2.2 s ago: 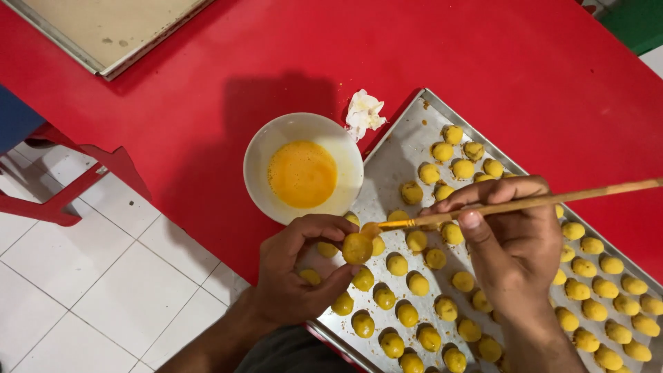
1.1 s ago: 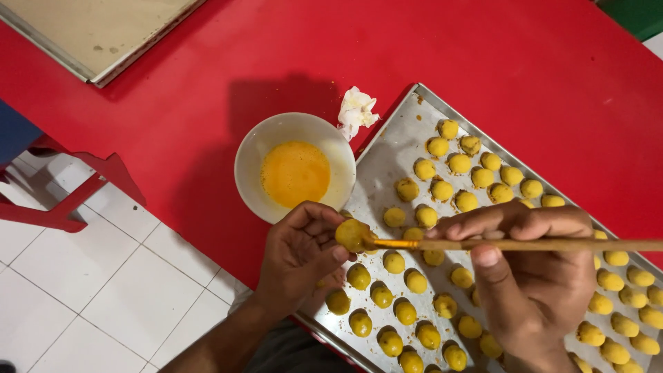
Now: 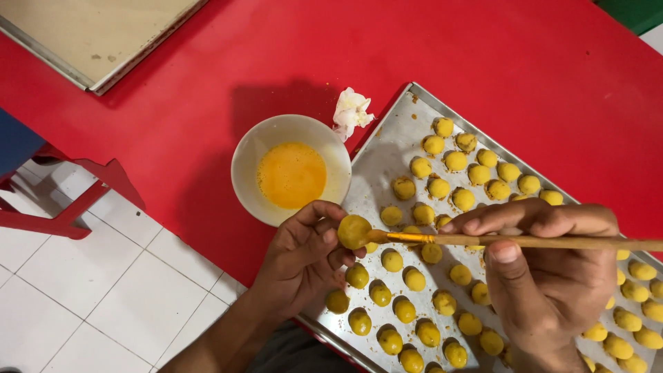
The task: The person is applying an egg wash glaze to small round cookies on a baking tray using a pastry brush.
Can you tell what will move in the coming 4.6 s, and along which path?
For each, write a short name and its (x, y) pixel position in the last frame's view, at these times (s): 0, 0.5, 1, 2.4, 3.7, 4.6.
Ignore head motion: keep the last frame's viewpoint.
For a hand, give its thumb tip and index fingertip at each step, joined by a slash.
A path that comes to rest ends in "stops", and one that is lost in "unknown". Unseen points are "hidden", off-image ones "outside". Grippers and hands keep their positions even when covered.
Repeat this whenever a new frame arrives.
wooden-handled pastry brush: (518, 241) (516, 244) (515, 282) (520, 286) (617, 322) outside
small round yellow cookie: (354, 232) (353, 239) (353, 242) (360, 248) (434, 290) (488, 327)
left hand: (333, 235)/(342, 220) (334, 244)/(346, 227) (336, 244)/(347, 225) (352, 266)/(358, 234) (433, 312)/(429, 274) (488, 349)/(482, 309)
right hand: (505, 242)/(541, 231) (505, 245)/(545, 234) (490, 279)/(542, 276) (492, 287)/(538, 279) (609, 322)/outside outside

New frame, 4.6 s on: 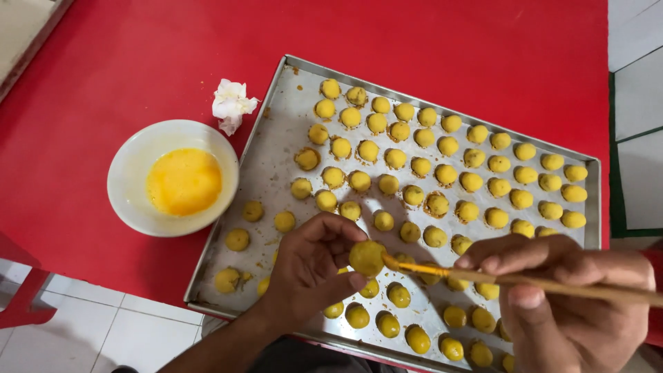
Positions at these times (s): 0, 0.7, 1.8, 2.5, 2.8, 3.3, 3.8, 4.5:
wooden-handled pastry brush: (534, 283) (531, 273) (528, 273) (526, 272) (528, 268) (532, 253) stops
small round yellow cookie: (367, 258) (372, 266) (373, 248) (370, 262) (372, 267) (374, 275) (369, 265) (367, 253)
left hand: (368, 279)/(360, 244) (355, 276)/(376, 247) (353, 246)/(374, 232) (375, 286)/(373, 246) (371, 288)/(379, 248) (372, 293)/(380, 252) (365, 285)/(367, 244) (351, 260)/(366, 234)
right hand: (520, 280)/(564, 273) (524, 273)/(568, 265) (516, 273)/(567, 268) (519, 269)/(570, 262) (526, 267)/(572, 256) (522, 245)/(556, 240) (513, 245)/(550, 245) (509, 248)/(548, 247)

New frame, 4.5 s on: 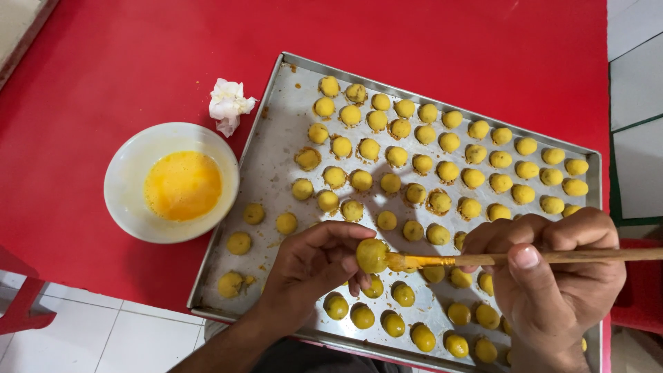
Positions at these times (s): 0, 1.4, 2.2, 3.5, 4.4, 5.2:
wooden-handled pastry brush: (539, 258) (516, 260) (291, 150) (292, 128) (381, 187) (391, 222)
small round yellow cookie: (372, 256) (357, 269) (281, 271) (257, 253) (249, 241) (252, 251)
left hand: (356, 264)/(370, 237) (353, 289)/(358, 252) (282, 289)/(276, 257) (249, 262)/(255, 240) (242, 257)/(244, 227) (248, 269)/(247, 238)
right hand: (517, 249)/(556, 248) (500, 255)/(543, 253) (248, 175)/(258, 173) (264, 139)/(273, 139) (362, 195)/(367, 185) (374, 229)/(383, 214)

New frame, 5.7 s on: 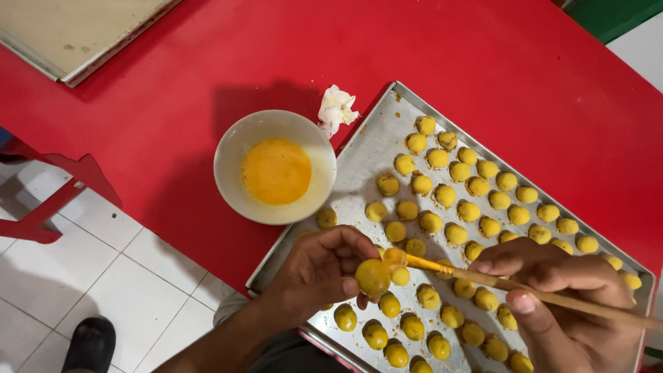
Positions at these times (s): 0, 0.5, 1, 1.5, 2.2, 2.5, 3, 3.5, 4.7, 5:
wooden-handled pastry brush: (534, 293) (499, 329) (494, 347) (510, 336) (533, 329) (540, 328) (525, 349) (548, 330) (541, 346) (577, 351)
small round yellow cookie: (373, 277) (370, 259) (379, 258) (377, 269) (380, 289) (381, 292) (386, 271) (392, 282) (391, 262) (410, 285)
left hand: (359, 287)/(373, 258) (356, 267)/(366, 244) (367, 268)/(372, 243) (364, 276)/(378, 254) (370, 292)/(394, 269) (370, 297)/(393, 269) (383, 280)/(394, 254) (387, 293)/(395, 262) (388, 270)/(387, 250) (408, 299)/(407, 268)
right hand: (512, 292)/(534, 285) (497, 346)/(518, 341) (476, 358)/(498, 355) (510, 359)/(528, 347) (525, 340)/(546, 326) (529, 338)/(552, 319) (516, 365)/(538, 357) (533, 334)/(561, 325) (522, 349)/(548, 341) (580, 363)/(609, 362)

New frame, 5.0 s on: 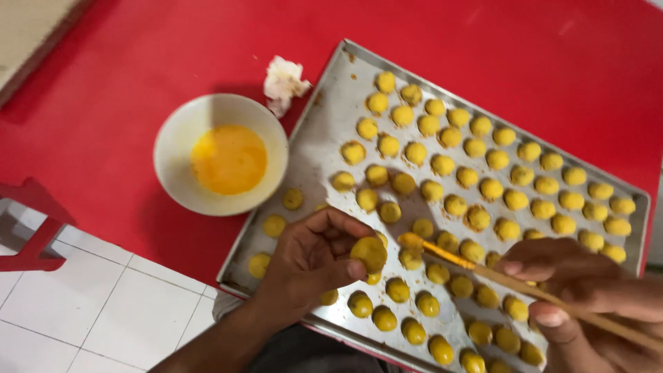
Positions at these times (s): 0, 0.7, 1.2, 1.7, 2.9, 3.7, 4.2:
wooden-handled pastry brush: (539, 295) outside outside outside (542, 346) (545, 334) (541, 332)
small round yellow cookie: (368, 255) (475, 331) hidden hidden (454, 320) stops
left hand: (364, 270)/(364, 238) (469, 343)/(490, 334) (447, 343)/(467, 332) (456, 324)/(481, 330) (252, 95)/(254, 79) (255, 106)/(259, 98) (263, 89)/(271, 84)
right hand: (543, 307)/(572, 302) outside outside outside (579, 369)/(582, 355) (580, 355)/(590, 352) (574, 350)/(583, 348)

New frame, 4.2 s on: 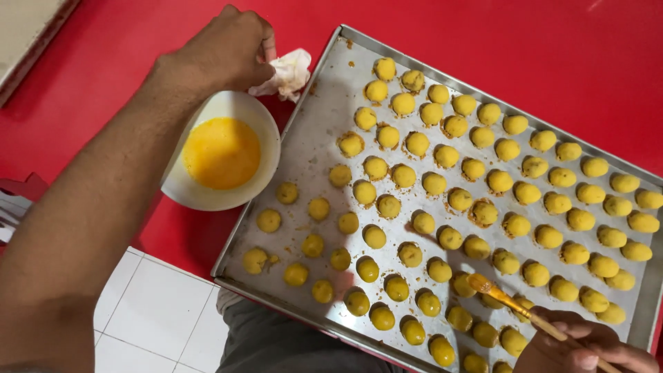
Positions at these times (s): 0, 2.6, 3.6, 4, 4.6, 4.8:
wooden-handled pastry brush: (554, 332) outside outside outside outside outside
crumpled white tissue: (287, 75) hidden (301, 78) (301, 78) hidden hidden
right hand: (590, 352)/(601, 350) (626, 372)/(635, 371) outside outside outside outside

